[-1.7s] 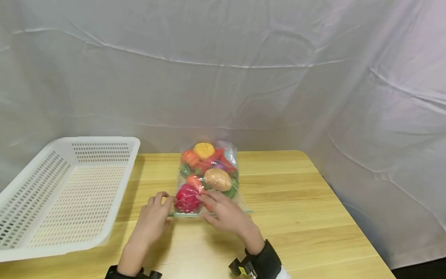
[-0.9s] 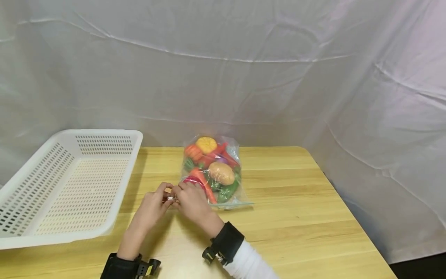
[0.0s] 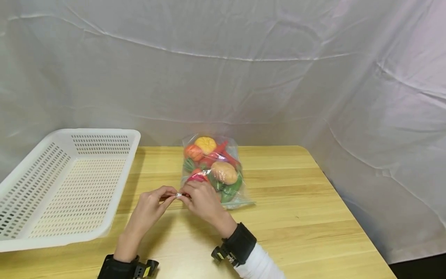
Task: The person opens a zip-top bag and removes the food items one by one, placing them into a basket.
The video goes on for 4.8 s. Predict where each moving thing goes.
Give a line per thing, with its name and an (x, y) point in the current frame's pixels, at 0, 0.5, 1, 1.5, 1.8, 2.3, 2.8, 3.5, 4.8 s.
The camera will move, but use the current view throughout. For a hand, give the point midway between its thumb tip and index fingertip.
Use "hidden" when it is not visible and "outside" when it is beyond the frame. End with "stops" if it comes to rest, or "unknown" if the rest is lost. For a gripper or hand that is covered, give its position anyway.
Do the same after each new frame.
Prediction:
red bell pepper: (196, 179) (196, 179) (196, 179) (196, 179) (196, 179) (196, 179) (196, 179) (196, 179) (192, 199)
left hand: (173, 196) (171, 195) (168, 194) (166, 193) (164, 193) (161, 193) (159, 193) (157, 193) (195, 202)
right hand: (175, 196) (186, 196) (197, 196) (207, 196) (215, 197) (227, 196) (239, 197) (249, 199) (227, 214)

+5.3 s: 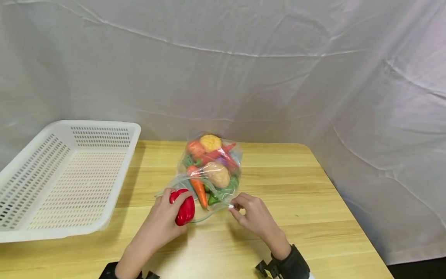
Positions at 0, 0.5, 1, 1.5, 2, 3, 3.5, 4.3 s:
red bell pepper: (183, 207) (140, 199) (103, 189) (100, 188) (28, 211) stops
left hand: (186, 211) (146, 201) (110, 190) (106, 187) (108, 185) (202, 192) (201, 192) (195, 195)

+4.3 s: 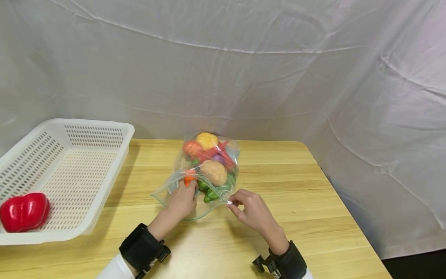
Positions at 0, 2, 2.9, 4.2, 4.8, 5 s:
orange carrot with green top: (190, 181) (128, 205) (83, 186) (88, 173) stops
left hand: (192, 193) (125, 211) (80, 191) (141, 188) (197, 198) (209, 193)

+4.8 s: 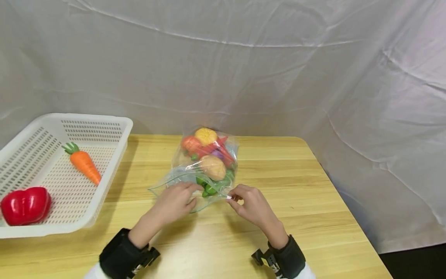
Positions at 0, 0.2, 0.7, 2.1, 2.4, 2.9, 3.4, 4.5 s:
tan potato: (213, 167) (213, 167) (215, 165) (207, 181) (205, 186) (197, 193) (188, 196) (143, 182)
left hand: (196, 194) (207, 189) (211, 185) (207, 186) (206, 189) (198, 195) (189, 198) (145, 183)

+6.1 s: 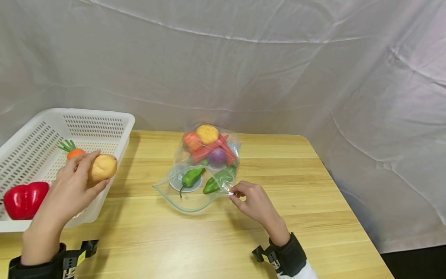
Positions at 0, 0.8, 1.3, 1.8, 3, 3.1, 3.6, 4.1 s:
tan potato: (101, 168) (78, 202) stops
left hand: (101, 168) (107, 167) (156, 179) (180, 187) (214, 185) (215, 184) (221, 178) (222, 178)

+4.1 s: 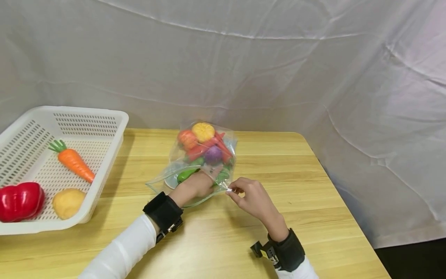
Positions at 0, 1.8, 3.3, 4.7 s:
large green chili pepper: (221, 176) (196, 189) (160, 198) (118, 183)
left hand: (218, 176) (188, 192) (152, 202) (109, 190)

